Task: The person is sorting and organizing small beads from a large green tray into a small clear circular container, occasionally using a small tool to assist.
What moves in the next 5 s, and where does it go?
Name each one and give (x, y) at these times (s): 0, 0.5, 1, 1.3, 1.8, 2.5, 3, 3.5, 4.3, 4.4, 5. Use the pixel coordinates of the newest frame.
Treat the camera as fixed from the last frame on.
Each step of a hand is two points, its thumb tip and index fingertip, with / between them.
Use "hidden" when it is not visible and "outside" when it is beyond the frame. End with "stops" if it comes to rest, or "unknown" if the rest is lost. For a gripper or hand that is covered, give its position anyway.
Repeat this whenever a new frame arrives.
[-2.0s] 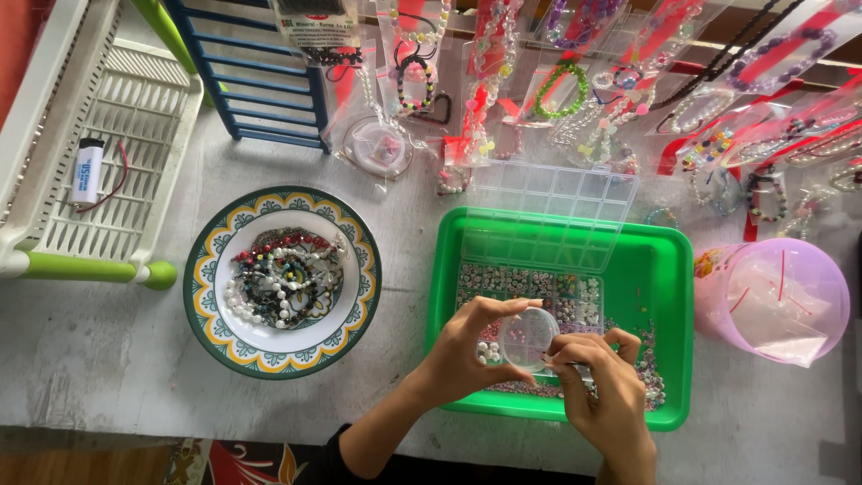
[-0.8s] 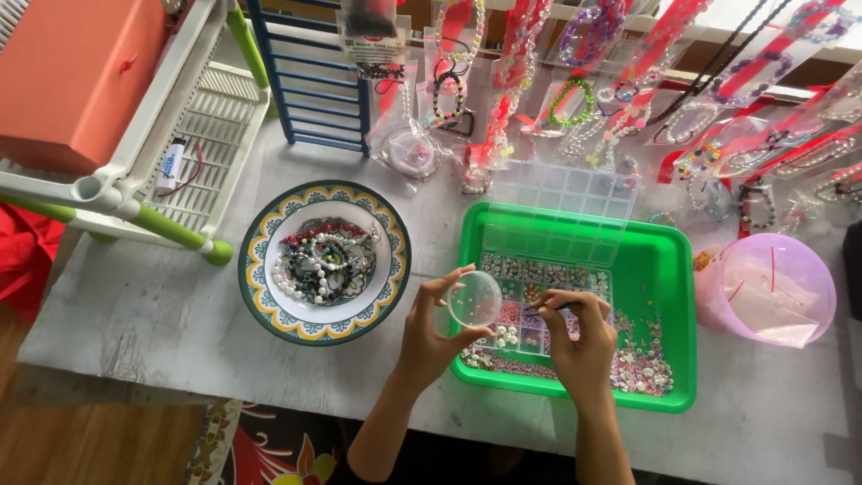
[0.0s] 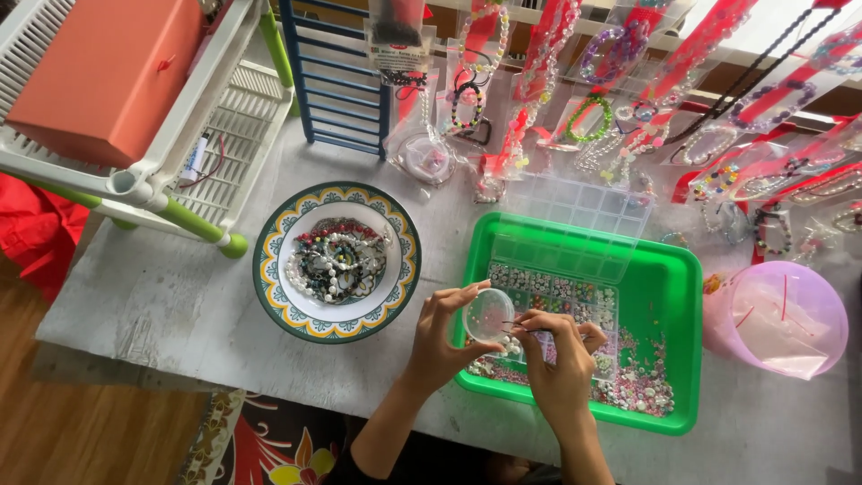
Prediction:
small clear round container: (489, 315) (489, 317) (491, 318) (483, 310) (483, 314) (488, 318) (490, 318) (498, 326) (531, 330) stops
dark metal tweezers: (533, 327) (536, 331) (537, 338) (563, 332) (570, 334) (533, 333) (533, 335) (597, 358) (636, 373) (633, 370) (581, 355)
left hand: (502, 350)/(475, 295) (505, 350)/(474, 297) (507, 353)/(477, 301) (502, 342)/(469, 292) (502, 346)/(468, 293) (507, 350)/(474, 299) (508, 351)/(475, 300) (512, 361)/(483, 303) (540, 371)/(524, 302) (548, 372)/(530, 308) (547, 373)/(527, 314)
right hand: (520, 329)/(525, 326) (523, 335)/(535, 335) (530, 334)/(527, 340) (555, 327)/(557, 332) (566, 335)/(579, 334) (526, 330)/(531, 332) (528, 330)/(529, 335) (596, 350)/(604, 361) (627, 373)/(638, 373) (632, 373)/(644, 374) (576, 355)/(585, 359)

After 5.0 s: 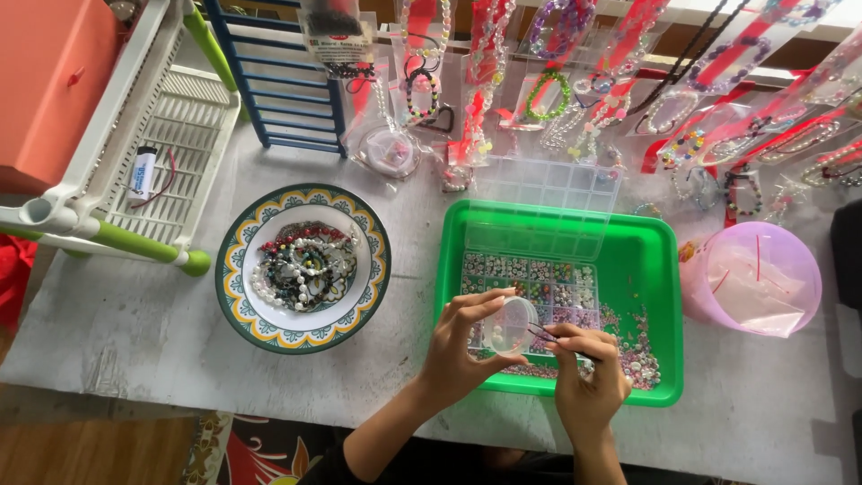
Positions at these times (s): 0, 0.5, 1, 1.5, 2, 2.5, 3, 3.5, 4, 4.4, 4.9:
small clear round container: (510, 326) (510, 327) (461, 304) (453, 305) (456, 309) stops
dark metal tweezers: (560, 341) (556, 339) (538, 312) (520, 308) (502, 319) (520, 322) (508, 326) (497, 336) (497, 338) (519, 325) (534, 313)
left hand: (527, 364)/(500, 306) (527, 363)/(500, 307) (482, 337)/(447, 282) (476, 336)/(437, 287) (477, 338)/(440, 290) stops
right hand: (555, 341)/(564, 345) (558, 337)/(560, 341) (530, 313)/(535, 314) (508, 310)/(519, 309) (496, 315)/(499, 318) (514, 318)/(516, 324) (498, 325)/(508, 323) (490, 332)/(495, 334) (492, 333)/(494, 337) (515, 320)/(520, 325) (523, 314)/(533, 315)

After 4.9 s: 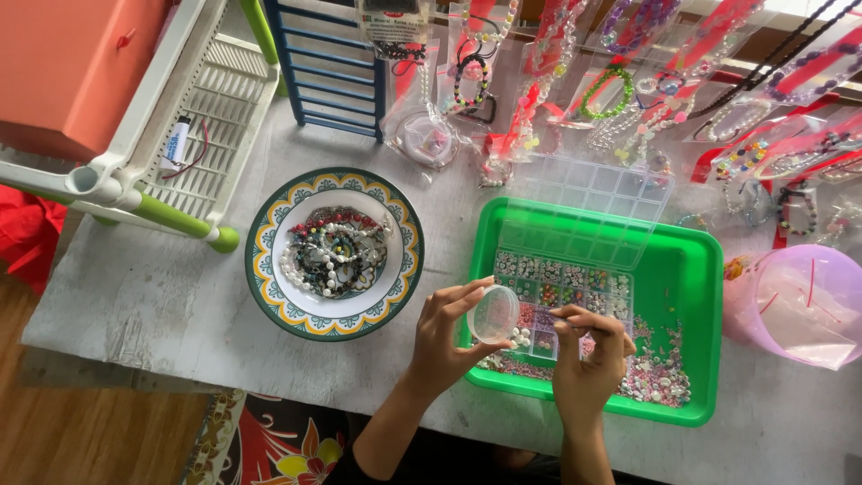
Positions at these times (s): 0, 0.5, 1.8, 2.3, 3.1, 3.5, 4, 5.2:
dark metal tweezers: (572, 321) (529, 340) (541, 336) (551, 318) (535, 321) (536, 321) (534, 325) (574, 315)
right hand: (561, 321)/(572, 323) (523, 340)/(532, 341) (537, 331)/(538, 335) (538, 313)/(540, 318) (531, 319)/(537, 319) (529, 321)/(539, 320) (525, 324)/(531, 324) (559, 310)/(568, 314)

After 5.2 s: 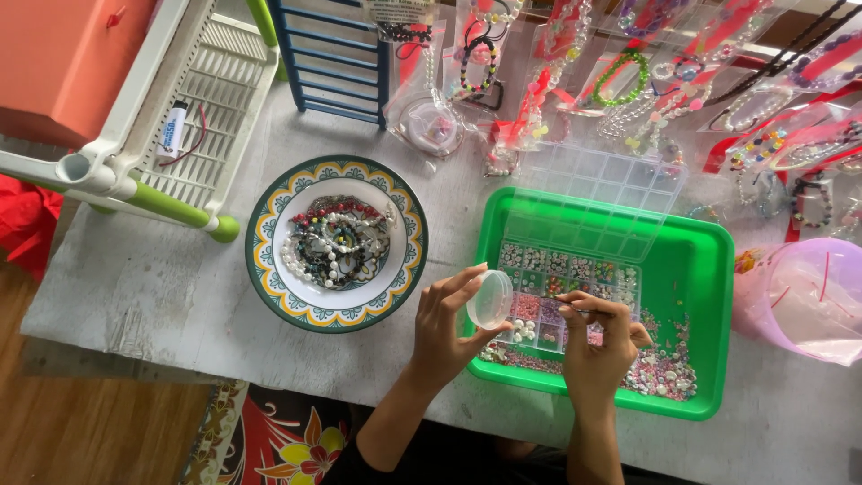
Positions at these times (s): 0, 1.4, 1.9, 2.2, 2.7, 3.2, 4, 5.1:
small clear round container: (490, 299) (494, 302) (496, 305) (497, 306) (495, 302) (495, 304) (493, 298) (503, 313)
dark metal tweezers: (582, 309) (538, 323) (532, 322) (526, 311) (550, 304) (529, 310) (545, 300) (576, 323)
left hand: (512, 326)/(478, 284) (515, 333)/(482, 288) (511, 332)/(487, 290) (515, 334)/(491, 292) (514, 332)/(485, 286) (514, 332)/(486, 290) (514, 327)/(481, 281) (523, 345)/(489, 293)
right hand: (566, 303)/(575, 307) (528, 321)/(536, 320) (522, 319)/(527, 315) (518, 312)/(523, 308) (542, 302)/(548, 302) (519, 311)/(528, 305) (533, 300)/(539, 297) (576, 320)/(588, 325)

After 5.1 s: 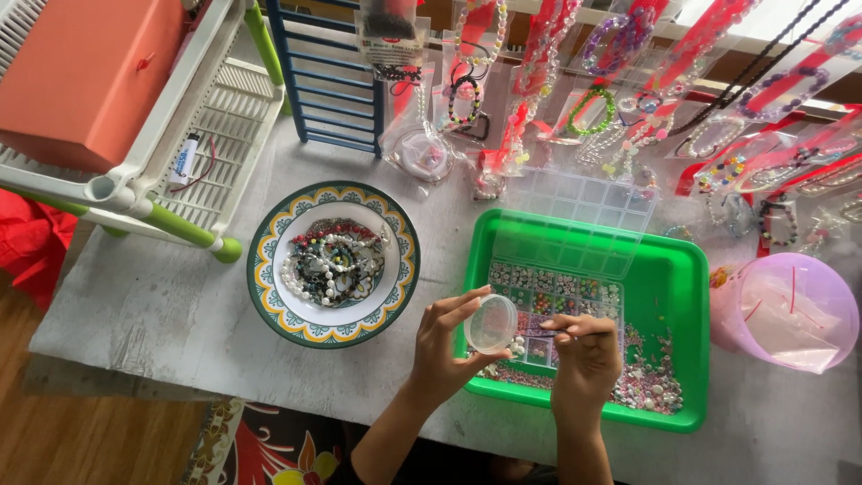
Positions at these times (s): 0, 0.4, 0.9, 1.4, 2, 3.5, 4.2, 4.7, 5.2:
small clear round container: (490, 323) (507, 319) (573, 329) (563, 325) (561, 325) (558, 323) (557, 324) (556, 324) (565, 334)
dark metal tweezers: (559, 333) (603, 349) (669, 367) (647, 344) (645, 347) (624, 360) (622, 362) (615, 366) (656, 371)
left hand: (510, 355)/(476, 305) (523, 358)/(494, 295) (582, 370)/(564, 301) (573, 364)/(555, 299) (573, 366)/(553, 301) (571, 364)/(550, 298) (570, 365)/(548, 298) (567, 364)/(547, 299) (572, 374)/(556, 310)
right hand: (559, 331)/(570, 335) (619, 351)/(617, 348) (683, 370)/(692, 378) (629, 342)/(636, 347) (629, 341)/(632, 347) (623, 359)/(622, 362) (610, 361)/(611, 359) (606, 362)/(604, 365) (652, 369)/(668, 374)

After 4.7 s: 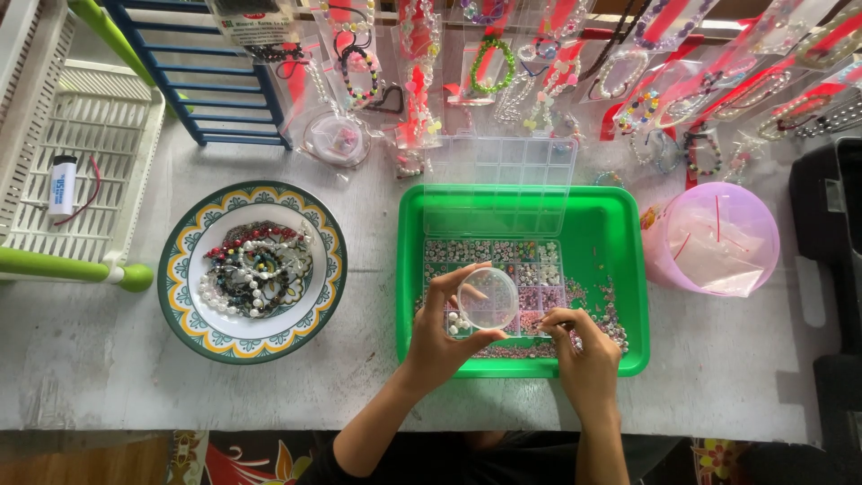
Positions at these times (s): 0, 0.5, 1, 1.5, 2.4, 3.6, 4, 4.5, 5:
small clear round container: (488, 298) (496, 307) (501, 317) (503, 319) (502, 318) (505, 315) (505, 315) (505, 315) (489, 299)
dark metal tweezers: (560, 326) (593, 326) (543, 334) (540, 337) (549, 338) (553, 337) (556, 337) (552, 334) (582, 322)
left hand: (503, 336)/(476, 273) (508, 345)/(483, 284) (518, 355)/(493, 302) (519, 351)/(496, 305) (520, 355)/(494, 299) (522, 352)/(501, 296) (521, 352)/(500, 296) (521, 353)/(502, 297) (511, 334)/(478, 281)
right hand: (552, 323)/(549, 327) (588, 325)/(604, 328) (541, 342)/(554, 345) (535, 344)/(549, 350) (554, 335)/(559, 345) (557, 340)/(564, 350) (560, 331)/(563, 345) (551, 333)/(561, 343) (574, 311)/(581, 323)

